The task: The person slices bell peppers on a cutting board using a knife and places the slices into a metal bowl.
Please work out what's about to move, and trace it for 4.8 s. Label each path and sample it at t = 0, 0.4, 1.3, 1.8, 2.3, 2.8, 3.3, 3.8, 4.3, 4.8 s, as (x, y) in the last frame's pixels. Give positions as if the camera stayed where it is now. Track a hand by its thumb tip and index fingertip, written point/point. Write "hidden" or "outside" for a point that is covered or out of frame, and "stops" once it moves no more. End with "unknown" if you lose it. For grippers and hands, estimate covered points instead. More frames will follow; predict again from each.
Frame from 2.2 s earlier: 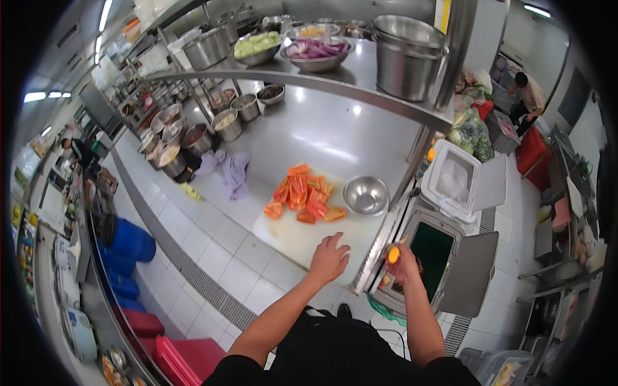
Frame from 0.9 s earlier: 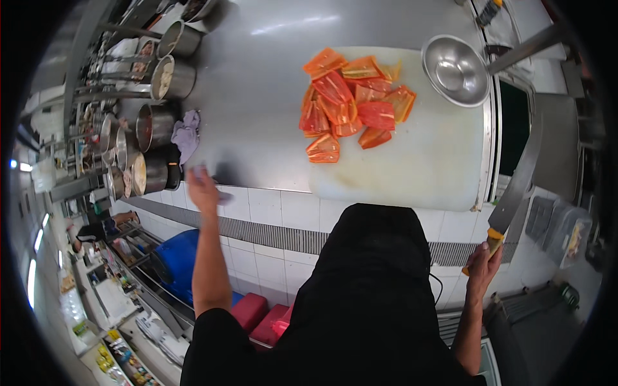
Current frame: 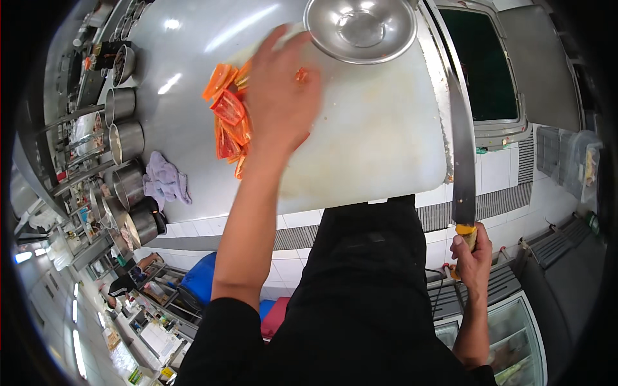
knife with yellow handle: (463, 150) (434, 171) (429, 166) (399, 152) (410, 157) (447, 169) (448, 173) (473, 170) (466, 167) (507, 166)
purple cloth: (172, 185) (172, 185) (172, 185) (172, 185) (172, 185) (184, 181) (132, 153) (97, 170) (276, 86) (410, 130)
crumpled purple cloth: (156, 172) (156, 172) (156, 172) (156, 172) (156, 172) (164, 175) (181, 130) (129, 100) (153, 148) (153, 148)
pile of bell pepper pieces: (234, 114) (266, 104) (200, 128) (183, 146) (200, 136) stops
red-orange bell pepper piece: (310, 119) (310, 119) (283, 152) (230, 145) stops
left hand: (322, 69)/(307, 36) (257, 98)/(242, 77) (272, 130)/(253, 107) (267, 76)/(257, 59) (210, 55)/(208, 49) (176, 169)/(165, 173) (116, 132)/(112, 127) (70, 176)/(65, 184) (250, 59)/(236, 44) (431, 137)/(436, 126)
right hand: (455, 232)/(459, 224) (447, 236)/(453, 225) (444, 233)/(453, 222) (424, 217)/(436, 198) (429, 225)/(442, 206) (453, 234)/(460, 221) (457, 239)/(469, 223) (480, 232)/(487, 219) (476, 233)/(483, 219) (506, 226)/(510, 214)

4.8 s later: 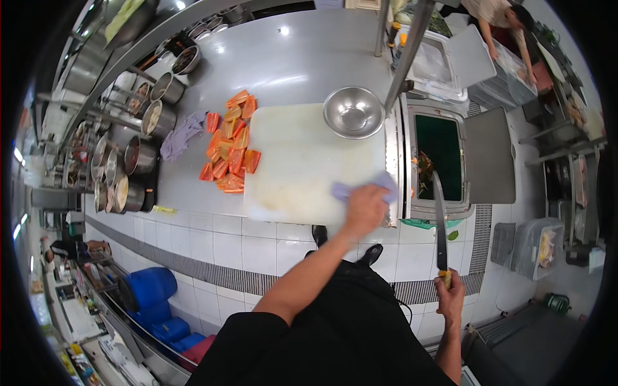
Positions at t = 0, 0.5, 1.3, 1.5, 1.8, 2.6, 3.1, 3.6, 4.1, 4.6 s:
knife with yellow handle: (441, 232) (381, 203) (345, 171) (336, 158) (328, 152) (328, 153) (342, 174) (343, 172) (390, 202) (397, 217)
purple cloth: (367, 189) (208, 169) (172, 172) stops
metal bowl of pepper strips: hidden outside outside outside outside outside outside (207, 356) (278, 149) (290, 117)
left hand: (382, 199)/(386, 192) (193, 169)/(199, 159) (187, 160)/(178, 155) (243, 237)/(240, 234) (294, 308)/(298, 307) (260, 373)/(262, 369) outside (231, 352)/(231, 348) (274, 164)/(280, 161) (244, 162)/(244, 163)
right hand: (437, 277)/(442, 270) (400, 248)/(406, 238) (353, 211)/(360, 205) (345, 188)/(350, 188) (324, 158)/(330, 163) (323, 141)/(325, 157) (331, 188)/(333, 162) (353, 212)/(355, 208) (392, 245)/(395, 237) (396, 262)/(402, 254)

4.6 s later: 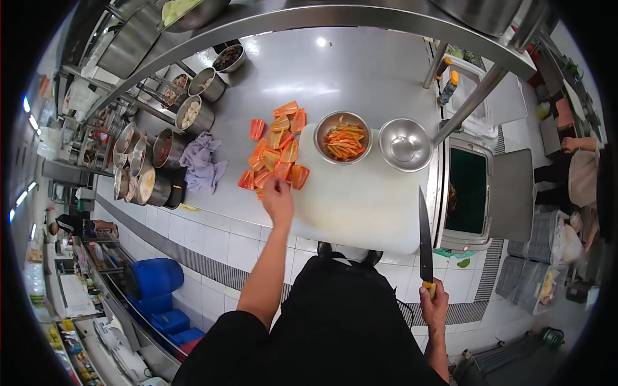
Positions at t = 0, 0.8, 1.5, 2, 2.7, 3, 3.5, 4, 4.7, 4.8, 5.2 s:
knife with yellow handle: (426, 245) (373, 237) (367, 253) (362, 242) (357, 231) (359, 249) (357, 248) (354, 247) (359, 249) (358, 247) (352, 240)
red bell pepper piece: (275, 183) (325, 213) (334, 225) (335, 227) (334, 229) (332, 228) (331, 230) (327, 229) stops
left hand: (287, 175)/(285, 176) (336, 204)/(335, 196) (346, 213)/(348, 206) (346, 216)/(347, 207) (342, 217)/(344, 212) (340, 217)/(341, 210) (339, 218)/(339, 213) (336, 219)/(336, 213) stops
right hand: (420, 286)/(426, 280) (375, 279)/(386, 274) (374, 298)/(384, 290) (371, 285)/(380, 283) (368, 274)/(377, 272) (370, 289)/(379, 287) (366, 285)/(376, 283) (364, 289)/(373, 286) (369, 288)/(379, 285) (368, 285)/(378, 283) (365, 278)/(375, 276)

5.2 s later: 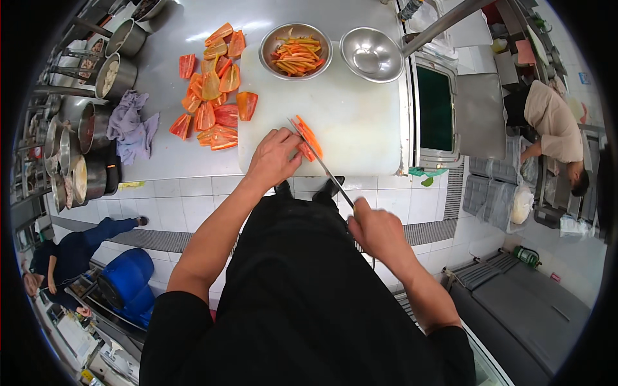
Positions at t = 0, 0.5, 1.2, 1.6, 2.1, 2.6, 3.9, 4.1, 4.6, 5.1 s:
knife with yellow handle: (325, 168) (325, 171) (312, 147) (314, 157) (307, 150) (316, 155) (320, 151) (324, 167) (325, 172) (320, 166)
red bell pepper piece: (306, 151) (307, 150) (315, 146) (314, 147) (309, 139) (325, 127) stops
red-orange bell pepper piece: (247, 105) (247, 105) (247, 105) (247, 105) (247, 105) (250, 104) (308, 150) (305, 149) stops
left hand: (298, 152)/(301, 140) (298, 151)/(300, 142) (300, 153)/(301, 144) (300, 153)/(300, 145) (299, 151)/(299, 143) (258, 108)/(250, 95) (302, 143)/(301, 136) (297, 144)/(297, 137) stops
right hand: (350, 211)/(360, 206) (349, 215)/(359, 211) (338, 193)/(348, 189) (341, 203)/(350, 199) (335, 197)/(343, 193) (337, 203)/(347, 198) (343, 202)/(353, 198) (349, 213)/(358, 209) (347, 217)/(357, 212) (343, 214)/(352, 210)

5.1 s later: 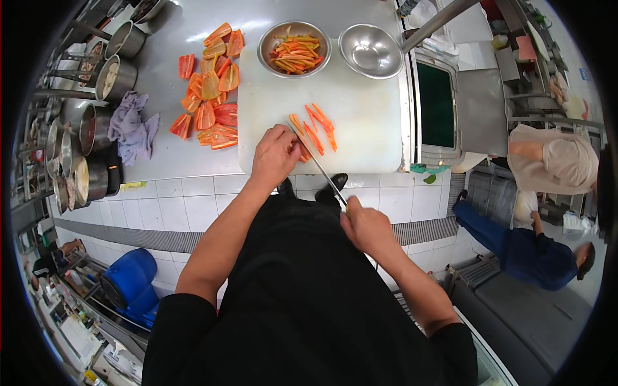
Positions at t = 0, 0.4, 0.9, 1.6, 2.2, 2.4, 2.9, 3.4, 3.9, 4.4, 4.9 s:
knife with yellow handle: (319, 164) (314, 159) (313, 162) (305, 152) (308, 165) (306, 160) (300, 154) (302, 161) (302, 160) (296, 153) (297, 174)
left hand: (295, 144)/(294, 138) (291, 148)/(292, 140) (291, 148)/(291, 142) (291, 151)/(292, 144) (285, 151)/(285, 145) (287, 150)/(286, 145) (285, 153)/(286, 147) (283, 152)/(284, 146) (283, 154)/(284, 148) (286, 158)/(286, 153) (173, 128)/(168, 123)
right hand: (343, 211)/(352, 208) (343, 207)/(353, 203) (343, 208)/(352, 203) (336, 197)/(344, 191) (339, 210)/(349, 205) (336, 204)/(346, 199) (331, 197)/(340, 192) (336, 204)/(344, 199) (335, 201)/(344, 197) (326, 196)/(335, 188) (328, 210)/(336, 201)

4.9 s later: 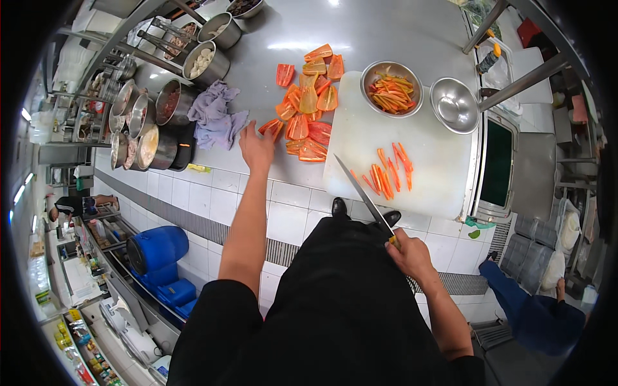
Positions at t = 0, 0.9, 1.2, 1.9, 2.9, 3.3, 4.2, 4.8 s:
knife with yellow handle: (369, 203) (394, 192) (395, 202) (390, 198) (382, 184) (381, 184) (376, 178) (380, 195)
red bell pepper wedge: (271, 128) (377, 177) (381, 179) (380, 181) (377, 181) (377, 181) (372, 180) (367, 178)
left hand: (260, 128)/(255, 122) (365, 186)/(371, 165) (367, 186)/(372, 165) (368, 187)/(371, 167) (365, 190)/(367, 169) (364, 188)/(367, 168) (360, 189)/(363, 171) (356, 188)/(359, 169)
right hand: (388, 242)/(396, 235) (404, 236)/(412, 230) (408, 248)/(417, 243) (404, 242)/(412, 240) (399, 229)/(408, 228) (398, 232)/(407, 230) (394, 226)/(404, 222) (397, 234)/(406, 230)

